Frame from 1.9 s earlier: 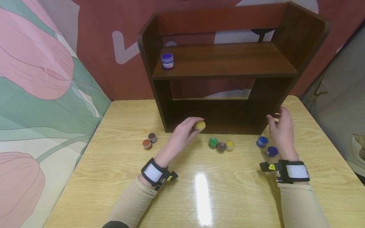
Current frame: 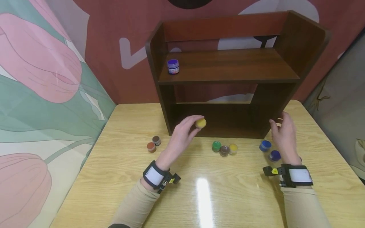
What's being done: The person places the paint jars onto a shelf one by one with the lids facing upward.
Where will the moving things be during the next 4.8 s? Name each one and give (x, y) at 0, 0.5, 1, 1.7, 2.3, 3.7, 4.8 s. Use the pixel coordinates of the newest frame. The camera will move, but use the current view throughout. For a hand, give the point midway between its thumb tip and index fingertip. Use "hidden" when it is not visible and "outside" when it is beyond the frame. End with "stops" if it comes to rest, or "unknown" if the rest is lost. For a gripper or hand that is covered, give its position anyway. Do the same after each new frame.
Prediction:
yellow paint jar: (201, 123) (200, 121) (200, 121) (199, 118) (199, 114) (196, 95) (197, 80)

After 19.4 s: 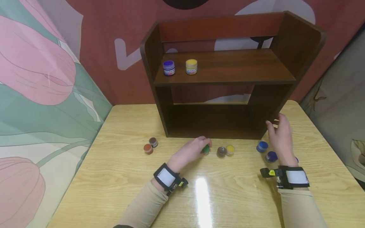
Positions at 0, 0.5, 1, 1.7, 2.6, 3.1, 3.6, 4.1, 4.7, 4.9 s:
green paint jar: (205, 149) (205, 149) (204, 144) (204, 138) (207, 131) (207, 129) (208, 128) (208, 127) (209, 124) (210, 124)
left hand: (210, 151) (210, 150) (209, 145) (209, 140) (211, 131) (211, 129) (211, 129) (212, 127) (213, 124) (213, 124)

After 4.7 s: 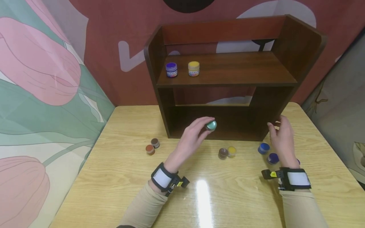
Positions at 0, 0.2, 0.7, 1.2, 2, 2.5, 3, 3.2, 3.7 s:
green paint jar: (211, 125) (212, 125) (213, 122) (215, 115) (217, 107) (219, 98) (222, 88) (223, 85) hidden
left hand: (214, 125) (215, 125) (217, 122) (219, 115) (220, 107) (223, 98) (225, 88) (227, 84) unknown

